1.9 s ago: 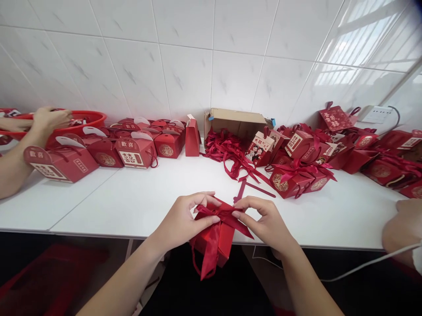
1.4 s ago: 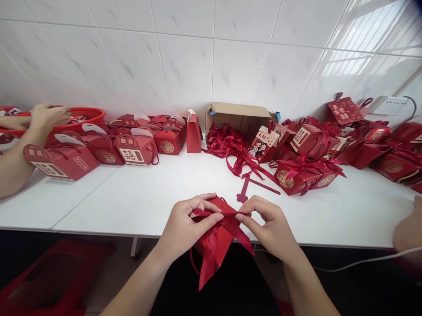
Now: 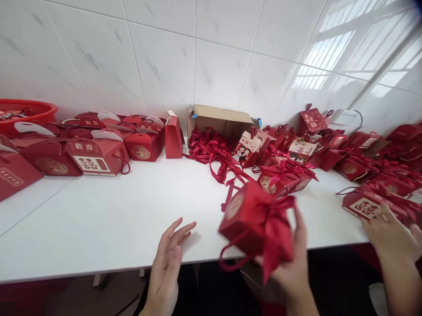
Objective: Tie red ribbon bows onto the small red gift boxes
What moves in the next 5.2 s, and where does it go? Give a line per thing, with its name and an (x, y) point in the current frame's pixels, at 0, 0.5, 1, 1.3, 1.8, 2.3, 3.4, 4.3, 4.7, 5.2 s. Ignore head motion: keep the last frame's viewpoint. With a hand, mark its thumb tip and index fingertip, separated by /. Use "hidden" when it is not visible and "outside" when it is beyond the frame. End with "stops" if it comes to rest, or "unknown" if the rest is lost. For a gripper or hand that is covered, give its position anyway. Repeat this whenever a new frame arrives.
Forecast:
red gift box with tied bow: (254, 221) (288, 150) (291, 154) stops
red gift box with cream label: (99, 155) (99, 155) (99, 155) (99, 155) (100, 159) (168, 214) (181, 224) (192, 229) (191, 232) (191, 234)
red satin ribbon: hidden hidden hidden hidden hidden hidden (260, 289) (231, 291) (232, 296) (232, 296)
left hand: (175, 242)/(179, 222) (191, 241)/(185, 227) (125, 227)/(100, 212) (119, 181)/(77, 164) (113, 164)/(82, 171) (160, 234)/(144, 208) (169, 220)/(169, 195) (190, 210)/(199, 206) (193, 210)/(200, 207) (189, 202)/(193, 206)
right hand: (256, 241)/(288, 203) (282, 153)/(313, 140) (257, 219)/(269, 195) (250, 224)/(248, 209) (250, 222)/(248, 211) (249, 203)/(242, 198) (304, 197)/(297, 214) (214, 207)/(227, 222) (214, 209)/(228, 223) (211, 195)/(212, 204)

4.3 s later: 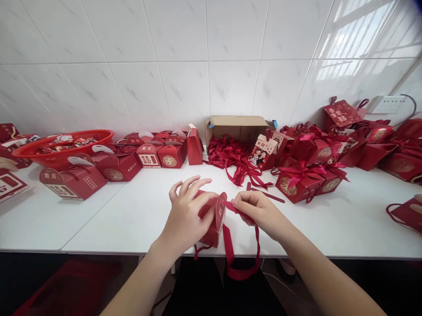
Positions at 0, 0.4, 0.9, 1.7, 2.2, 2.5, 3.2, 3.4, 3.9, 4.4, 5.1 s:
red gift box with cream label: (211, 219) (211, 222) (211, 223) (203, 220) (204, 225) (203, 227) (202, 220) (199, 220) (203, 224) stops
red satin ribbon: (245, 272) (247, 277) (246, 277) (227, 228) (228, 227) (228, 228) (222, 206) (209, 202) (208, 203) (216, 203) (209, 199)
left hand: (209, 205)/(217, 202) (212, 204)/(218, 202) (208, 197)/(211, 201) (185, 204)/(180, 201) (186, 213)/(179, 206) (185, 198)/(186, 205) (164, 208)/(165, 207) (138, 209)/(142, 202) (131, 193)/(127, 193) (171, 221)/(168, 237) (160, 197)/(164, 190)
right hand: (228, 201)/(241, 215) (229, 203)/(242, 216) (226, 191)/(228, 200) (198, 191)/(203, 202) (195, 195)/(200, 209) (192, 199)/(197, 210) (223, 235)/(222, 226) (237, 228)/(240, 232) (260, 197)/(261, 195) (234, 243)/(225, 237) (257, 203)/(255, 203)

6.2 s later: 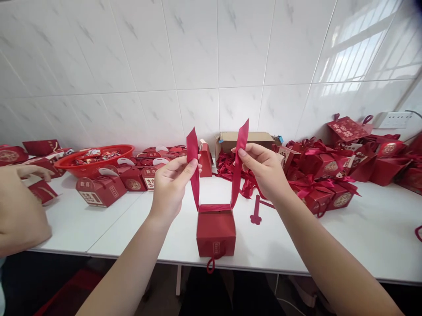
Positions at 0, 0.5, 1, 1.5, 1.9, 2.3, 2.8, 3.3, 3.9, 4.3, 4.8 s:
red satin ribbon: (216, 207) (217, 209) (216, 211) (216, 210) (216, 213) (217, 214) (219, 214) (219, 215) (219, 218) (221, 220) (234, 213)
left hand: (198, 162)/(199, 159) (205, 161)/(205, 157) (208, 171)/(201, 165) (200, 169)/(194, 164) (160, 226)/(162, 229) (186, 214)/(184, 212) (212, 218)/(203, 221) (215, 218)/(204, 227) (215, 218)/(198, 227) (212, 218)/(200, 231) (230, 218)/(224, 201)
right hand: (239, 151)/(234, 153) (227, 151)/(224, 152) (219, 177)/(212, 180) (237, 167)/(227, 165) (286, 210)/(285, 214) (263, 199)/(258, 197) (227, 213)/(231, 204) (225, 219)/(236, 214) (232, 215)/(246, 222) (238, 213)/(247, 223) (241, 207)/(241, 196)

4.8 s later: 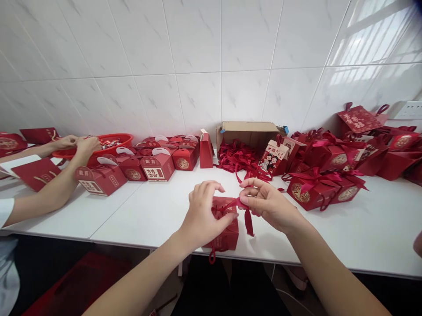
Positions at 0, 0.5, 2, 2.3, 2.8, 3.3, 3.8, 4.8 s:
red gift box with cream label: (222, 225) (217, 228) (222, 231) (222, 231) (221, 233) (220, 229) (220, 237) (219, 235)
red satin ribbon: (234, 205) (224, 203) (221, 199) (221, 204) (219, 204) (218, 203) (225, 212) (227, 218)
left hand: (230, 209)/(224, 192) (219, 194)/(211, 180) (222, 188)/(223, 185) (215, 210)/(212, 212) (216, 208)/(214, 212) (214, 204)/(210, 206) (217, 215)/(217, 217) (210, 210)/(218, 214)
right hand: (242, 198)/(242, 187) (223, 206)/(217, 200) (219, 205)/(225, 221) (223, 203)/(228, 197) (223, 211)/(218, 212) (221, 206)/(218, 215) (234, 214)/(225, 212) (238, 218)/(222, 226)

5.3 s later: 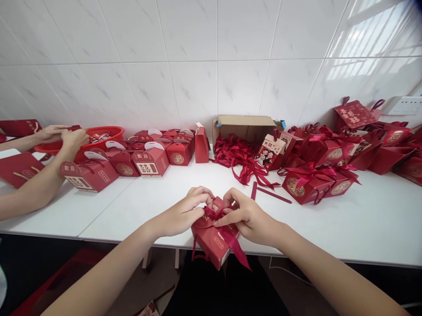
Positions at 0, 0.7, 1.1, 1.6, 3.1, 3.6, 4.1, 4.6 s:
left hand: (201, 208)/(211, 214) (215, 206)/(211, 220) (222, 209)/(212, 217) (221, 219)/(201, 220) (222, 220)/(209, 222) (221, 216)/(202, 220) (221, 219)/(200, 221) (221, 218)/(205, 225)
right hand: (231, 216)/(212, 229) (230, 208)/(223, 207) (234, 203)/(230, 208) (244, 206)/(249, 215) (228, 208)/(230, 206) (228, 201)/(238, 205) (233, 199)/(242, 203) (231, 200)/(238, 203)

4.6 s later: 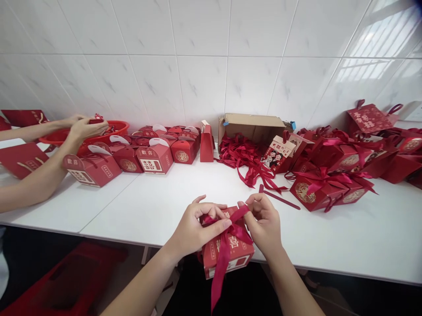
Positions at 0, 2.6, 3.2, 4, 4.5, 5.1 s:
red gift box with cream label: (227, 245) hidden (360, 162) stops
red satin ribbon: (230, 225) hidden (374, 149) stops
left hand: (230, 223)/(213, 229) (217, 228)/(216, 219) (217, 228)/(217, 220) (215, 228)/(217, 223) (181, 239)/(184, 229) (148, 209)/(153, 203)

